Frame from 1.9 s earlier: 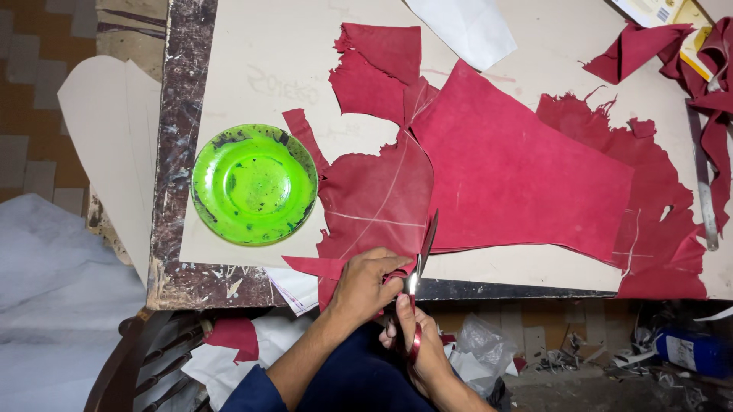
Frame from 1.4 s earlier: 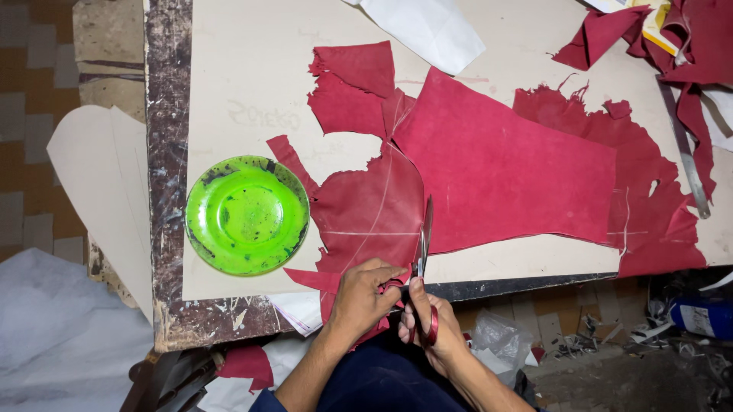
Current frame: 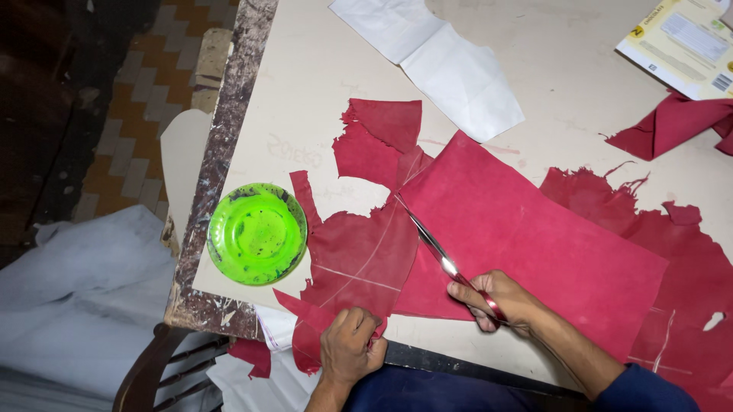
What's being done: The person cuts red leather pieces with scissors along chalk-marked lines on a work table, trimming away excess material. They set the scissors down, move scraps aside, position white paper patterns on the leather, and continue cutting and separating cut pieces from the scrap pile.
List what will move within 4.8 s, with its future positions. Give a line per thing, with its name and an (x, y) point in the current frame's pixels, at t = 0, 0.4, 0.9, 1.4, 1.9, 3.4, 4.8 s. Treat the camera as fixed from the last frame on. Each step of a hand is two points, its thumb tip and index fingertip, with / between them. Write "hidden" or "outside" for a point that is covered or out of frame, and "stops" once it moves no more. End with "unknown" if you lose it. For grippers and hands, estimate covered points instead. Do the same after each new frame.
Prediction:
red-handled scissors: (449, 265) (439, 244) (433, 299) (404, 293) (390, 266) (436, 316) hidden
bright red suede panel: (521, 246) (521, 246) (521, 246) (521, 246) (521, 246) (521, 246) (690, 81)
red leather scrap with crossed chalk lines: (357, 263) (351, 265) (309, 235) (342, 184) (325, 127) stops
ragged two-tone red leather scrap: (378, 140) (378, 140) (378, 140) (381, 102) (388, 69) stops
small triangular red leather scrap: (413, 166) (413, 166) (413, 166) (413, 166) (423, 177) hidden (396, 151)
left hand: (377, 334)/(375, 325) (376, 338)/(372, 326) (250, 151)/(256, 132) (373, 111)/(376, 106) (399, 183)/(426, 174) (402, 184)/(421, 169) (705, 239)/outside
right hand: (449, 285)/(477, 310) (438, 260)/(468, 279) (428, 322)/(450, 350) (409, 292)/(387, 327) (389, 271)/(358, 288) (416, 343)/(419, 356) unknown

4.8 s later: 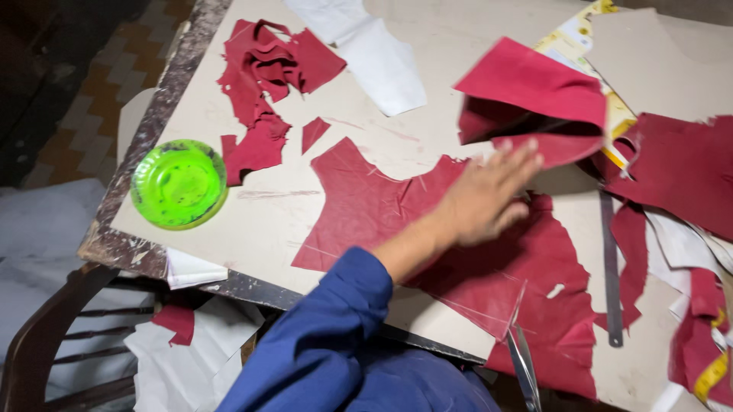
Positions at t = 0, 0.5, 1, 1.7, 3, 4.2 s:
red-handled scissors: hidden hidden (553, 300) (599, 226) (591, 218) (597, 218)
bright red suede panel: (533, 101) (555, 129) stops
chalk-marked red leather panel: (361, 212) (400, 234) (407, 245) (429, 231) (437, 246) (425, 240)
left hand: (521, 212)/(537, 157) (331, 219)/(294, 198) (500, 337)/(490, 299) (487, 325)/(484, 306) (490, 326)/(484, 318) (505, 322)/(500, 288)

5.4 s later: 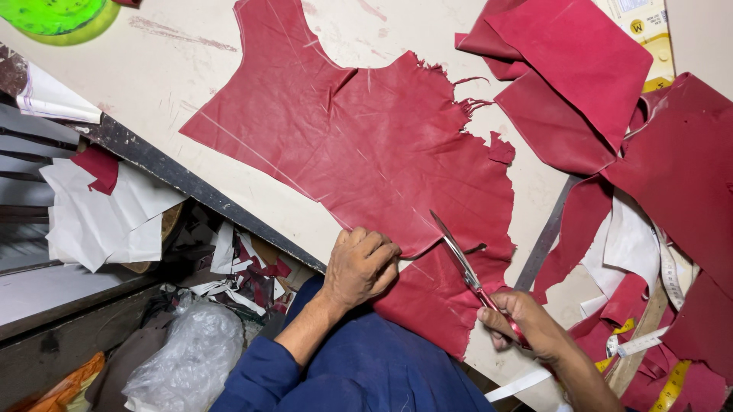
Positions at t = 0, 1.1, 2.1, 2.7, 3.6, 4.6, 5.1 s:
red-handled scissors: (472, 279) (437, 262) (482, 265) (463, 251) (447, 234) (417, 197) (400, 179)
chalk-marked red leather panel: (315, 132) (301, 117) (316, 147) (310, 144) (315, 137) (309, 142) (304, 140)
left hand: (394, 261)/(397, 251) (398, 267)/(404, 258) (390, 269)/(392, 258) (394, 267)/(392, 259) (391, 268)/(390, 258) (387, 273)/(389, 257) (377, 279)/(388, 262)
right hand: (479, 308)/(491, 328) (430, 273)/(402, 283) (488, 299)/(503, 311) (467, 282)/(490, 297) (441, 262)/(461, 277) (410, 227)/(438, 243) (389, 206)/(416, 223)

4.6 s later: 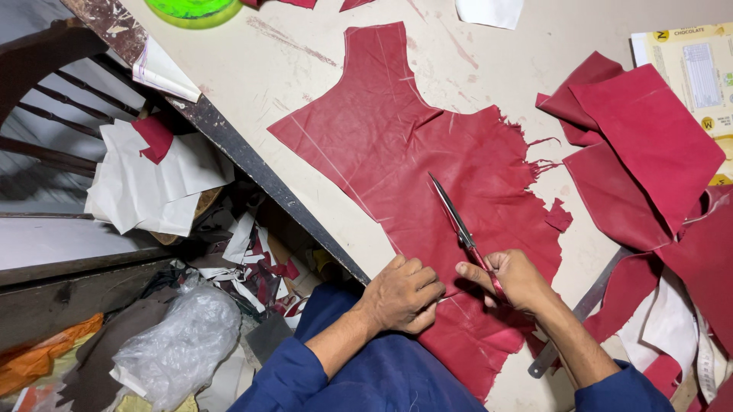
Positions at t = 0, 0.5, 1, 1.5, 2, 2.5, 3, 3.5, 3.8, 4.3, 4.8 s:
red-handled scissors: (466, 238) (453, 215) (440, 199) (428, 171) (415, 139) (405, 101) (420, 109) (454, 127) (466, 137) (602, 283) (591, 273)
chalk-marked red leather panel: (384, 166) (381, 166) (381, 163) (381, 163) (379, 162) (381, 161) (386, 164) (410, 184) (401, 183) (401, 177) (647, 34)
left hand: (431, 305)/(437, 291) (422, 309)/(436, 296) (364, 215)/(372, 196) (364, 216)/(372, 198) (364, 215)/(370, 200) (365, 216)/(370, 201) (351, 216)/(347, 211) (402, 68)/(382, 55) (384, 69)/(364, 43) (452, 50)/(441, 37) outside
right hand: (458, 266)/(480, 287) (443, 241)/(464, 264) (427, 221)/(447, 246) (416, 194)/(435, 218) (404, 156)/(423, 185) (393, 118)/(411, 148) (410, 123)/(429, 151) (432, 153)/(452, 181) (452, 173)/(464, 191) (564, 302)/(591, 315) (516, 333)/(532, 327)

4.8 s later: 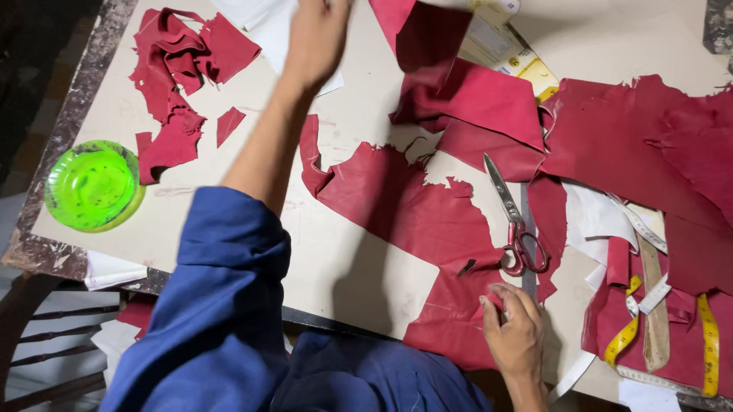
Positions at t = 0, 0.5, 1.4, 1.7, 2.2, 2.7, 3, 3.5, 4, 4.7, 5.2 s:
red leather scrap with crossed chalk lines: (167, 97) (167, 97) (167, 97) (167, 97) (167, 97) (167, 97) (94, 31) (34, 1) (235, 32) (350, 223) (362, 228)
chalk-marked red leather panel: (424, 40) (379, 44) stops
long ragged red leather offcut: (424, 223) (375, 215) (313, 221) (313, 214) (356, 222) (153, 95) (33, 21) outside outside (222, 187) (192, 194)
left hand: (375, 44)/(349, 6) (290, 196)/(272, 197) (279, 184)/(266, 167) (274, 178)/(265, 174) (324, 272)/(324, 204) (194, 114)/(152, 79) (53, 46)/(17, 24) outside outside (209, 225)/(212, 179) (306, 216)/(319, 186)
right hand: (485, 294)/(493, 282) (403, 255)/(409, 222) (422, 292)/(448, 287) (424, 269)/(449, 256) (355, 240)/(365, 222) (352, 244)/(366, 223) (362, 249)/(375, 234) (353, 244)/(369, 223) (364, 162)/(362, 137) (290, 289)/(306, 264) (416, 242)/(430, 249)

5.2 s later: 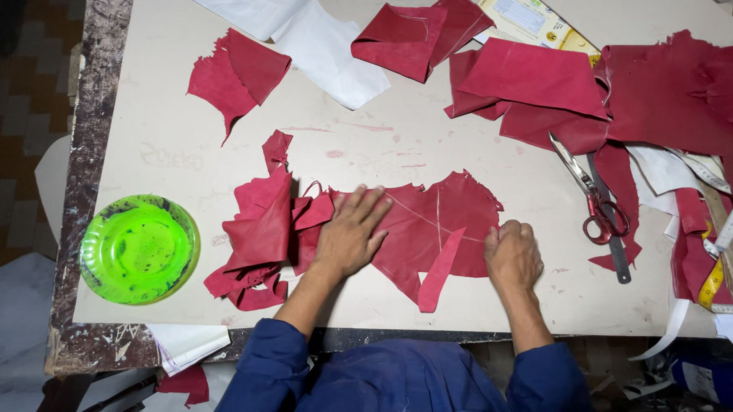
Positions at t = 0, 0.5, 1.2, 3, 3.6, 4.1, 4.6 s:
red leather scrap with crossed chalk lines: (433, 229) (433, 230) (444, 223) (442, 216) stops
small white paper pattern: (187, 344) (187, 344) (187, 344) (193, 383) (414, 250) (450, 264) (436, 233)
left hand: (384, 230)/(390, 196) (372, 226)/(364, 187) (445, 242)/(425, 203) outside (393, 272)/(381, 262) (427, 246)/(427, 239) (378, 229)/(370, 239)
right hand: (490, 231)/(505, 235) (502, 234)/(516, 233) (479, 233)/(486, 216) (469, 221)/(479, 195) (437, 310)/(434, 259) (477, 292)/(468, 272) (485, 243)/(495, 232)

